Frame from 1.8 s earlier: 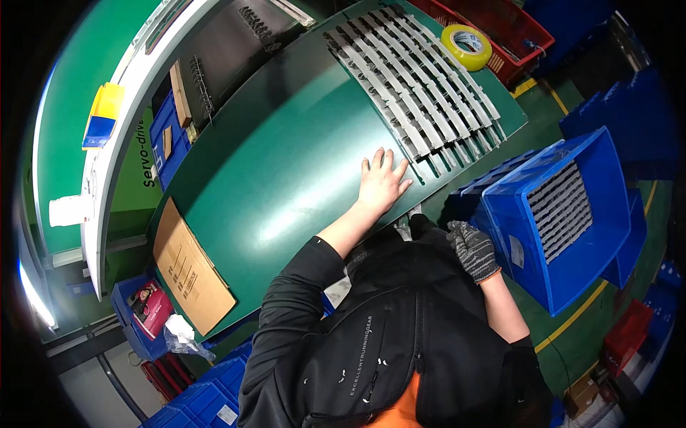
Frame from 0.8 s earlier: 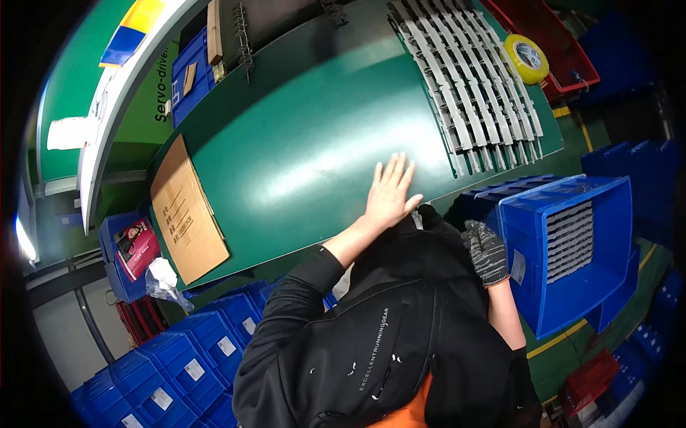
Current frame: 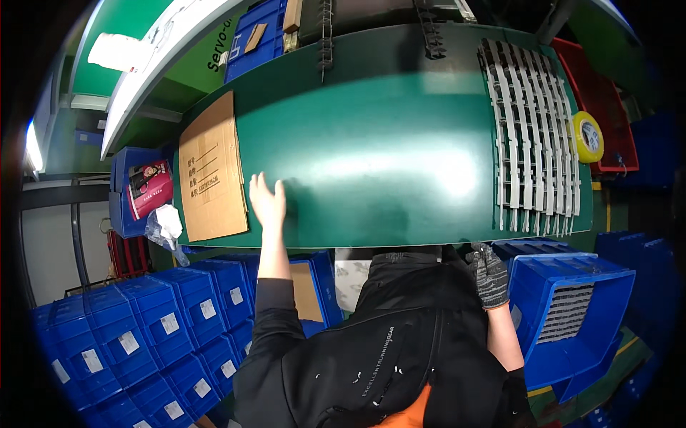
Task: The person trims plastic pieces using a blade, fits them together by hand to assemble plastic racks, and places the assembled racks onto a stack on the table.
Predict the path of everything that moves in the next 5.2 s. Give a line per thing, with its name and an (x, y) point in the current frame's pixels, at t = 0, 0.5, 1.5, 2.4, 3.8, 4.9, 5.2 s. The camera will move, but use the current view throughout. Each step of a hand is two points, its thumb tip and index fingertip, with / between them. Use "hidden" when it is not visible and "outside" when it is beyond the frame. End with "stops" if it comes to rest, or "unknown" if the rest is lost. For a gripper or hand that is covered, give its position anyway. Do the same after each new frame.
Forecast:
long gray plastic rack piece: (326, 39) (328, 22) (385, 42) (347, 154) (369, 230) (360, 231) (382, 238)
long gray plastic rack piece: (429, 27) (429, 27) (425, 49) (390, 159) stops
small trimming blade: hidden hidden hidden (448, 206) (427, 185) (421, 206) (430, 204)
left hand: (279, 183)/(260, 173) (340, 78)/(335, 65) (406, 115)/(411, 101) (364, 178)/(358, 172) (377, 236)/(391, 221) (374, 226)/(390, 221) (389, 229)/(411, 228)
right hand: (475, 257)/(473, 248) (431, 219)/(434, 211) (389, 227)/(377, 224) (440, 219)/(433, 227) (436, 203)/(432, 194) (429, 215)/(437, 213) (449, 185)/(422, 184)

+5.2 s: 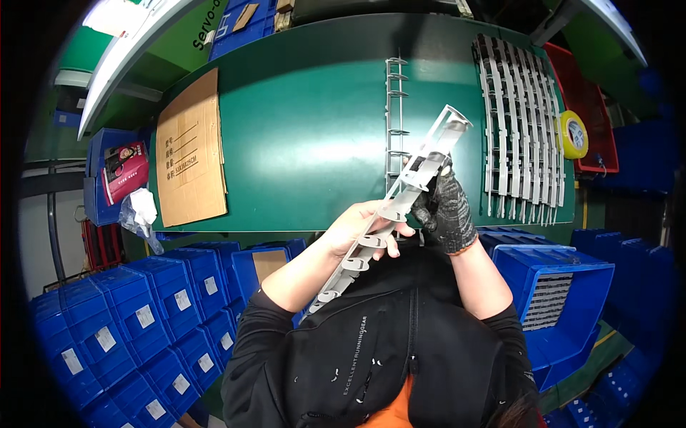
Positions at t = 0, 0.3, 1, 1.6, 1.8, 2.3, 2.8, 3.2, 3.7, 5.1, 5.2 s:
long gray plastic rack piece: (393, 209) (385, 196) (385, 198) (384, 195) (409, 206) (423, 176) (423, 179) (394, 172) (405, 167) (385, 150) (385, 154)
small trimming blade: (426, 184) (434, 183) (409, 194) (433, 186) (433, 185) (431, 183) (429, 180) (439, 178) (415, 182) (413, 170) (428, 153)
left hand: (384, 207)/(404, 209) (383, 204)/(394, 191) (382, 203)/(395, 191) (378, 198)/(394, 192) (389, 202)/(414, 207) (375, 208)/(392, 199) (380, 214)/(399, 204) (385, 205)/(389, 204) (395, 205)/(388, 198) (363, 188)/(364, 192) (357, 184)/(362, 192)
right hand: (447, 166)/(418, 164) (435, 190)/(433, 195) (417, 204)/(421, 200) (426, 196)/(429, 187) (464, 165)/(433, 161) (456, 168)/(444, 173) (437, 188)/(431, 188) (444, 186)/(439, 190) (422, 195)/(419, 188) (419, 177)/(407, 196) (424, 169)/(413, 178)

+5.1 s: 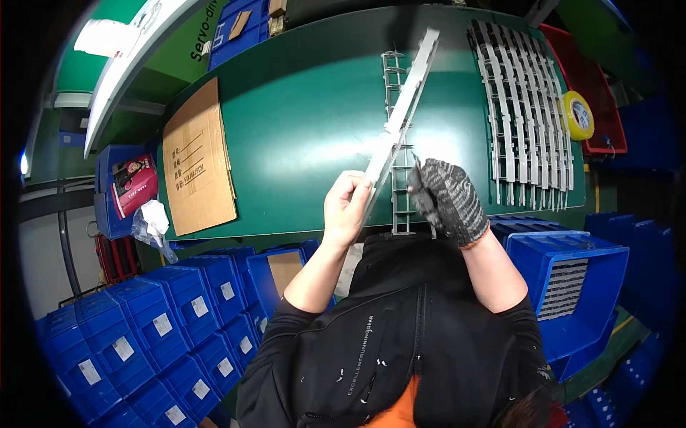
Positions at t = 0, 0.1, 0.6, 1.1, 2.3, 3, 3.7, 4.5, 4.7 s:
long gray plastic rack piece: (388, 144) (388, 149) (405, 134) (375, 131) (275, 158) (328, 231) (342, 235) stops
small trimming blade: (416, 163) (431, 144) (414, 114) (374, 191) hidden (373, 182) (384, 188) stops
left hand: (368, 184)/(369, 189) (362, 181)/(368, 189) (378, 186)/(384, 174) (334, 164)/(362, 165) (198, 112)/(216, 105) (352, 163)/(359, 170) (370, 171)/(377, 183) stops
right hand: (423, 169)/(412, 189) (427, 161)/(417, 171) (400, 132)/(398, 133) (383, 192)/(387, 189) (372, 238)/(356, 216) (383, 193)/(389, 192) (396, 193)/(404, 191) (387, 204)/(390, 197) (390, 201)/(394, 196)

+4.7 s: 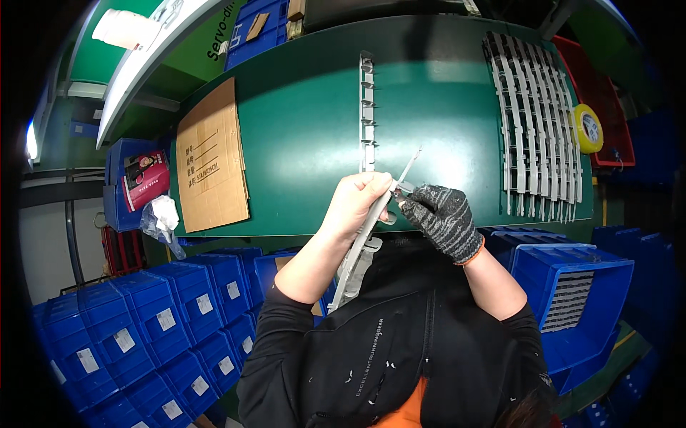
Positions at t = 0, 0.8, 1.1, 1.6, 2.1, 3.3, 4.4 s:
long gray plastic rack piece: (361, 238) (363, 237) (364, 237) (365, 240) (364, 239) (366, 238) (381, 179)
small trimming blade: (399, 197) (401, 197) (401, 196) (419, 184) (400, 202) (400, 200) (442, 178)
right hand: (405, 208)/(408, 203) (403, 210)/(406, 201) (403, 209)/(407, 203) (419, 196)/(419, 203) (402, 215)/(402, 199) (402, 210)/(401, 203) (419, 196)/(418, 201)

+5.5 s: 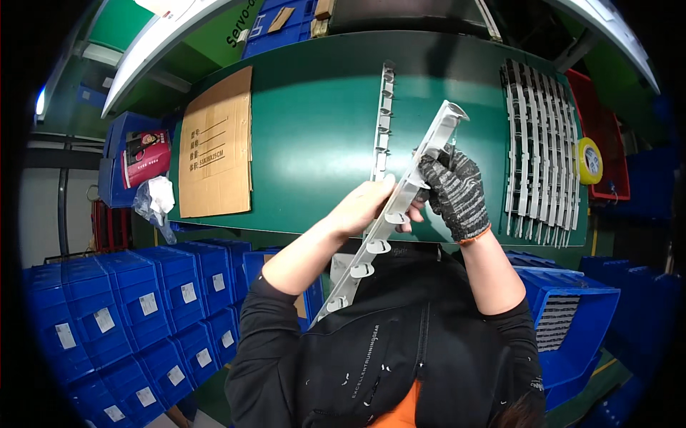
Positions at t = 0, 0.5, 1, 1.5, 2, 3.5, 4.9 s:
long gray plastic rack piece: (390, 214) (380, 202) (381, 203) (381, 204) (390, 180) (402, 200) (438, 138)
small trimming blade: (452, 151) (403, 200) (423, 188) (413, 192) (423, 174) (447, 160) (420, 200)
left hand: (392, 173)/(415, 206) (384, 168)/(401, 184) (383, 171)/(398, 184) (382, 169)/(396, 181) (390, 170)/(384, 190) (369, 145)/(367, 162) (389, 184)/(392, 205)
right hand: (424, 161)/(419, 158) (412, 210)/(419, 205) (430, 200)/(435, 200) (422, 204)/(427, 203) (434, 185)/(427, 185) (436, 179)/(428, 179) (427, 211)/(424, 207)

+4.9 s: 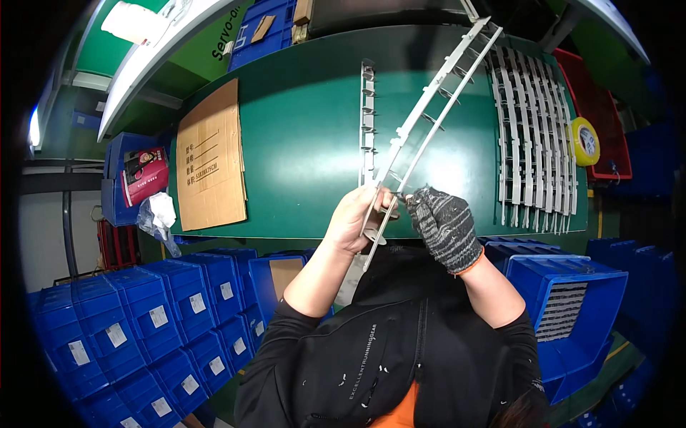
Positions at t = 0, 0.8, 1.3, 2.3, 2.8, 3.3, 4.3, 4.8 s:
long gray plastic rack piece: (418, 134) (397, 144) (420, 155) (428, 168) (412, 144) (434, 127) (488, 121) (488, 121)
long gray plastic rack piece: (368, 141) (368, 141) (367, 151) (399, 169) (405, 145) (429, 122) (480, 120) (480, 120)
small trimming blade: (404, 198) (426, 166) (431, 176) (449, 180) hidden hidden hidden hidden
left hand: (371, 184)/(377, 205) (399, 202)/(395, 200) (365, 193)/(359, 178) (389, 190)/(398, 182) (409, 196)/(406, 189) (435, 142)/(422, 129) (438, 14)/(430, 4) (417, 4)/outside
right hand: (412, 209)/(410, 205) (417, 181)/(422, 173) (426, 190)/(433, 178) (442, 197)/(436, 191) (421, 198)/(431, 180) (431, 207)/(446, 186) (431, 232)/(432, 231) (436, 224)/(437, 225)

